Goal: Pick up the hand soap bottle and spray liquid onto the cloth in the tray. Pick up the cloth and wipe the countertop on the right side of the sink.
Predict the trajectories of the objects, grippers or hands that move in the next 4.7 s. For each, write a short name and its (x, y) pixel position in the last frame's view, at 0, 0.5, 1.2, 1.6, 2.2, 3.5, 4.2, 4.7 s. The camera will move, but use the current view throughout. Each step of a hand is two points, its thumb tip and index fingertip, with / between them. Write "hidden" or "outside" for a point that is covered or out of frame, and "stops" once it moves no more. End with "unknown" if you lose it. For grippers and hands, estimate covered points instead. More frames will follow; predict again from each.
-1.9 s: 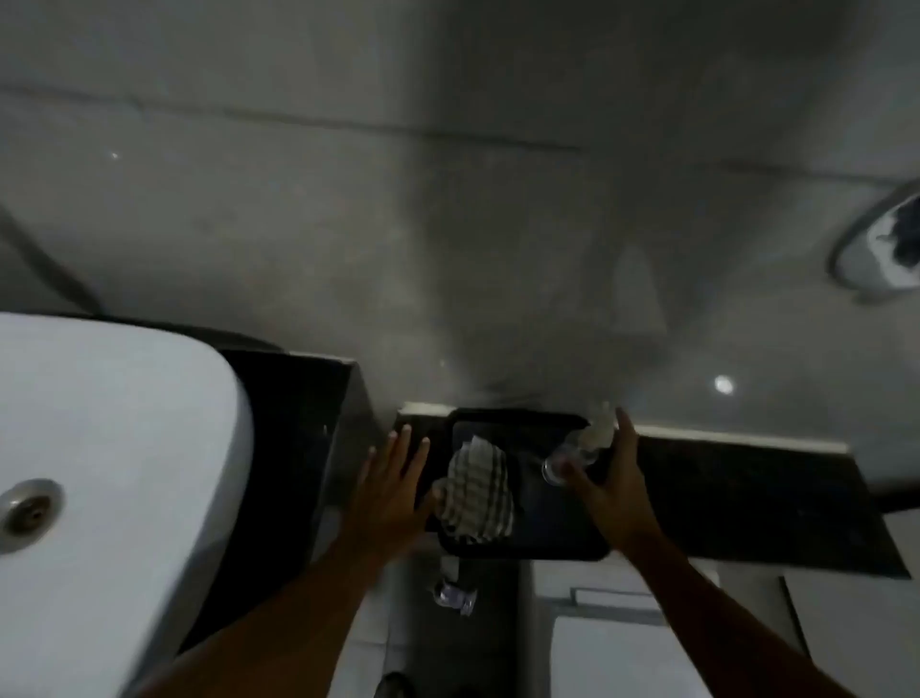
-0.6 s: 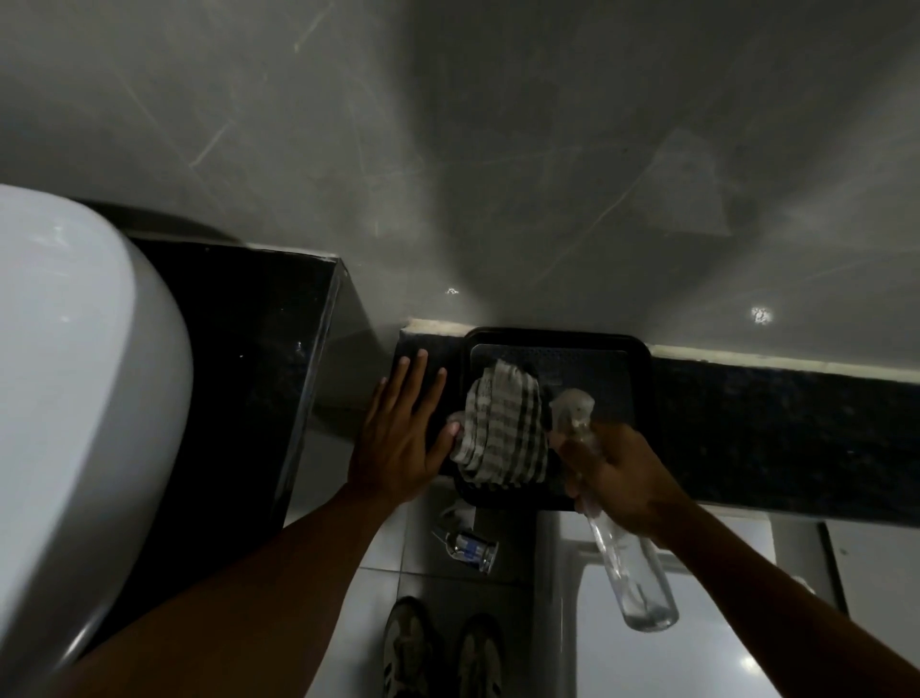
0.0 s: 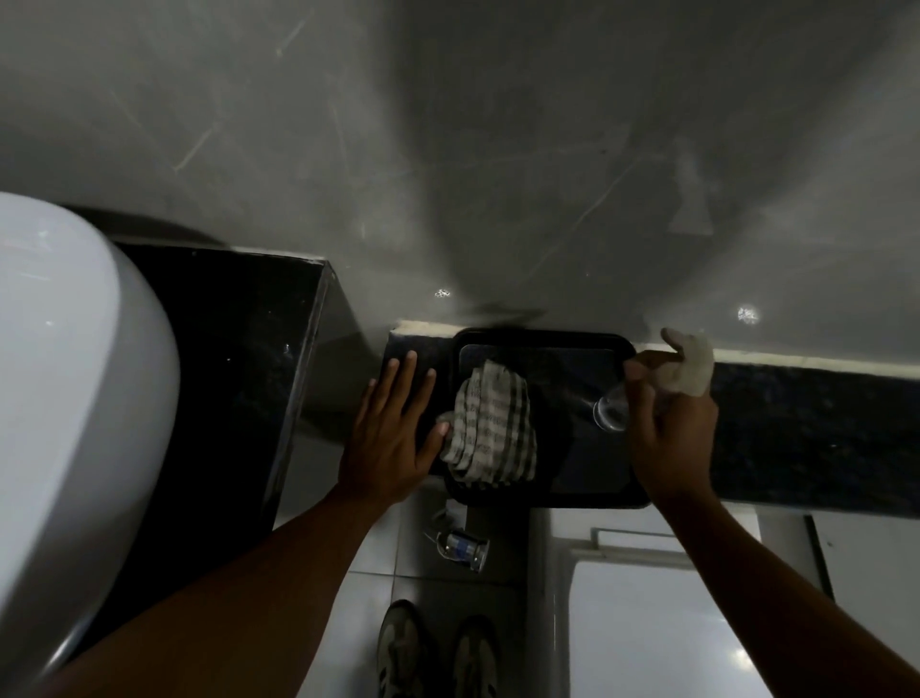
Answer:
checkered cloth: (490, 425) (490, 425) (496, 420) (487, 393) (238, 458) (239, 516) (233, 551) outside
left hand: (441, 418)/(429, 373) (442, 418)/(426, 371) (485, 448)/(481, 388) (477, 422)/(470, 358) (37, 523)/(24, 350) outside outside outside
right hand: (633, 367)/(641, 350) (640, 422)/(702, 407) (491, 430)/(504, 408) (490, 392)/(481, 369) (195, 530)/(233, 417) (181, 579)/(197, 491) (170, 616)/(179, 523) outside

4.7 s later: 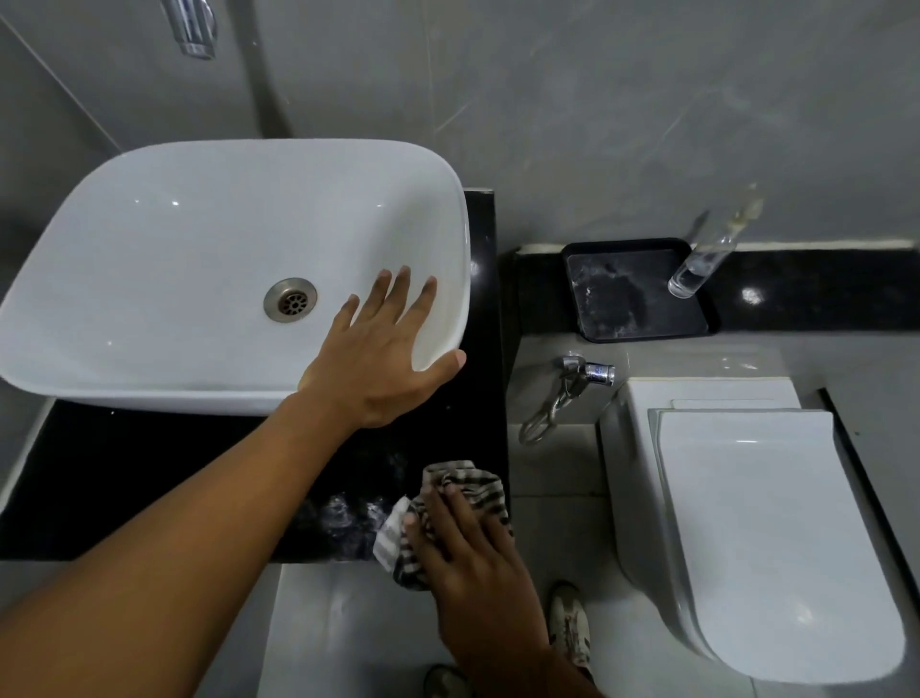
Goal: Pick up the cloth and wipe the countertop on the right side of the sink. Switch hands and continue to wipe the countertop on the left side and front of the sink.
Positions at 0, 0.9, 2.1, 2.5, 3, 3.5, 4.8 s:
checkered cloth: (440, 518) (428, 491) (97, 484) (349, 481) (84, 479) (418, 499) (479, 481)
left hand: (457, 351)/(429, 273) (424, 362)/(411, 295) (114, 469)/(105, 454) (396, 496)/(380, 445) (121, 462)/(105, 437) (456, 512)/(440, 457) (517, 506)/(486, 424)
right hand: (441, 606)/(416, 544) (405, 517)/(393, 469) (386, 248)/(451, 205) (383, 255)/(447, 208) (379, 256)/(445, 209) (383, 258)/(445, 212) (485, 409)/(496, 339)

